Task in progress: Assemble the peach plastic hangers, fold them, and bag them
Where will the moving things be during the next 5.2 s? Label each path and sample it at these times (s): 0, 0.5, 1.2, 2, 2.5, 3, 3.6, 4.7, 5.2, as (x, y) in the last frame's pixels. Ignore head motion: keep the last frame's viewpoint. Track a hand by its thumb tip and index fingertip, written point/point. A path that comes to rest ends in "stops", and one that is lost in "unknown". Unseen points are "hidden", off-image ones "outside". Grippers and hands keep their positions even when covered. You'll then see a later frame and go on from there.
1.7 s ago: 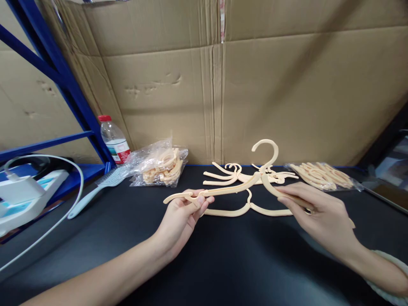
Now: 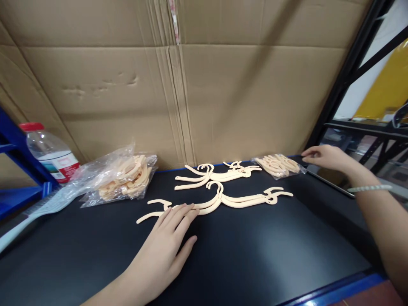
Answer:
peach plastic hanger: (210, 178) (210, 178) (210, 178) (210, 178) (210, 178) (210, 178) (210, 177) (211, 172) (228, 165)
peach hanger end piece: hidden hidden hidden (244, 168) (256, 151) (200, 205) (179, 207) (151, 198) (141, 191)
left hand: (191, 237)/(204, 212) (193, 237)/(202, 213) (191, 237)/(202, 215) (195, 237)/(207, 218) (197, 234)/(206, 216) (204, 221)/(205, 205) (199, 216)/(199, 218) (175, 203)/(175, 202) (161, 195)/(161, 196)
right hand: (300, 157)/(301, 160) (326, 169)/(334, 182) unknown

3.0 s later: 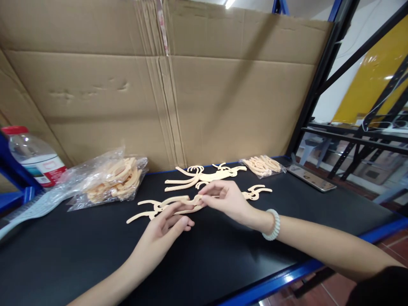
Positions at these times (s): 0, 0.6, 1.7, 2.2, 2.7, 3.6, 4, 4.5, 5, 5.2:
peach plastic hanger: (199, 178) (199, 178) (199, 173) (213, 167) (214, 177) (205, 181) (203, 174) (205, 174) (206, 201) (207, 205)
peach hanger end piece: (144, 215) (144, 215) hidden hidden hidden hidden hidden (140, 207) (127, 230) (128, 226)
peach hanger end piece: (186, 201) (167, 205) (142, 197) (134, 190) (141, 192) (133, 201) (127, 208) (136, 211) (124, 232) (125, 227)
left hand: (189, 215)/(192, 203) (185, 212)/(186, 215) (164, 201)/(163, 200) (151, 194)/(150, 196) (154, 198)/(151, 200) (156, 209)/(144, 210) (155, 204)/(142, 209) (173, 240)/(192, 233) (167, 223)/(178, 221) (166, 222)/(178, 221)
right hand: (201, 199)/(200, 195) (220, 181)/(216, 181) (220, 176)/(220, 177) (228, 174)/(225, 174) (231, 181)/(226, 180) (229, 187)/(222, 187) (229, 188)/(224, 186) (228, 184)/(225, 184) (234, 199)/(231, 203) (238, 203)/(234, 205)

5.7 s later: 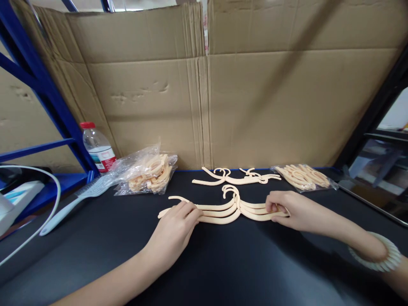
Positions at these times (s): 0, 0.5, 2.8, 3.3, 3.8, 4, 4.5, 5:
peach hanger end piece: (166, 212) (170, 208) (175, 210) stops
peach hanger end piece: (166, 213) (169, 210) (174, 211) stops
left hand: (197, 218)/(204, 219) (190, 216)/(201, 215) (210, 236)/(223, 233) (211, 235)/(223, 234) (211, 236)/(223, 233) (211, 236)/(223, 235) (210, 235)/(222, 234) (210, 238)/(223, 239)
right hand: (278, 215)/(272, 216) (274, 210)/(272, 212) outside/(395, 191) (407, 207)/(390, 189) unknown

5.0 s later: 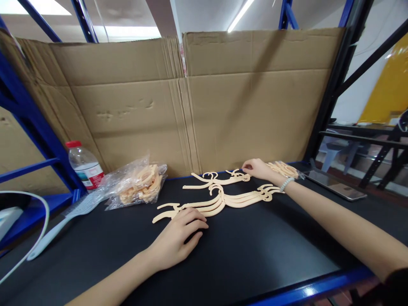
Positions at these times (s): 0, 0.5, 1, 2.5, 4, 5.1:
peach plastic hanger: (213, 181) (213, 181) (213, 181) (212, 183) (231, 188) (222, 178)
peach hanger end piece: (241, 171) (239, 170) (236, 171) (158, 195) (171, 201) (157, 208)
left hand: (199, 232)/(210, 231) (200, 231)/(210, 232) (199, 233)/(209, 233) (173, 195)/(166, 194) (183, 204)/(180, 208) (179, 202)/(169, 208)
right hand: (244, 169)/(243, 171) (239, 172)/(240, 172) (234, 171)/(235, 169) (226, 184)/(227, 185) (243, 189)/(238, 189) (241, 193)/(233, 189)

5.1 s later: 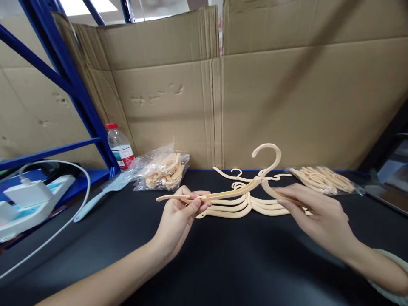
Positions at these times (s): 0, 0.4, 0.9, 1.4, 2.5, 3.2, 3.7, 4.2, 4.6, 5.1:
peach plastic hanger: (261, 178) (262, 175) (259, 205) (254, 208) stops
peach hanger end piece: (180, 198) (195, 194) (191, 208) (192, 208) (191, 207) stops
peach hanger end piece: (263, 171) (263, 171) (263, 171) (263, 171) (263, 171) (263, 171) (260, 171) (253, 166) (226, 212) (202, 195)
left hand: (206, 197)/(194, 201) (229, 247)/(236, 250) (233, 259)/(246, 250) (232, 254)/(242, 244) (230, 254)/(242, 248) (229, 243)/(240, 239) (231, 255)/(245, 253) (233, 235)/(238, 229) (236, 228)/(230, 225) (215, 203)/(211, 207)
right hand: (282, 200)/(272, 193) (281, 193)/(276, 191) (285, 216)/(280, 219) (284, 216)/(278, 216) (297, 212)/(299, 213) (286, 189)/(285, 192) (263, 170)/(253, 173) (256, 163)/(255, 166) (234, 200)/(232, 202) (253, 179)/(252, 180)

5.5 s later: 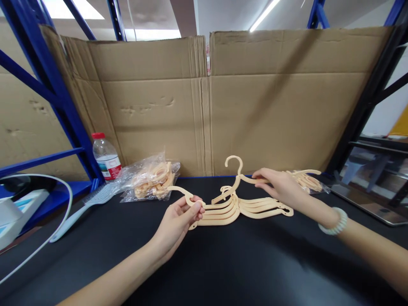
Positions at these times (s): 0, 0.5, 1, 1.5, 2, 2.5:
peach plastic hanger: (239, 177) (259, 193) (260, 203) (259, 203) (254, 187) (244, 201)
peach hanger end piece: (188, 196) (193, 198) (196, 202) (188, 206) (184, 209) (185, 240)
left hand: (203, 203)/(201, 203) (205, 207)/(202, 209) (208, 212)/(204, 214) (207, 211)/(197, 213) (206, 209)/(199, 210) (234, 277)/(246, 238)
right hand: (257, 182)/(254, 180) (270, 198)/(265, 196) (273, 202)/(266, 203) (267, 210)/(262, 208) (267, 203)/(263, 198) (265, 210)/(259, 207)

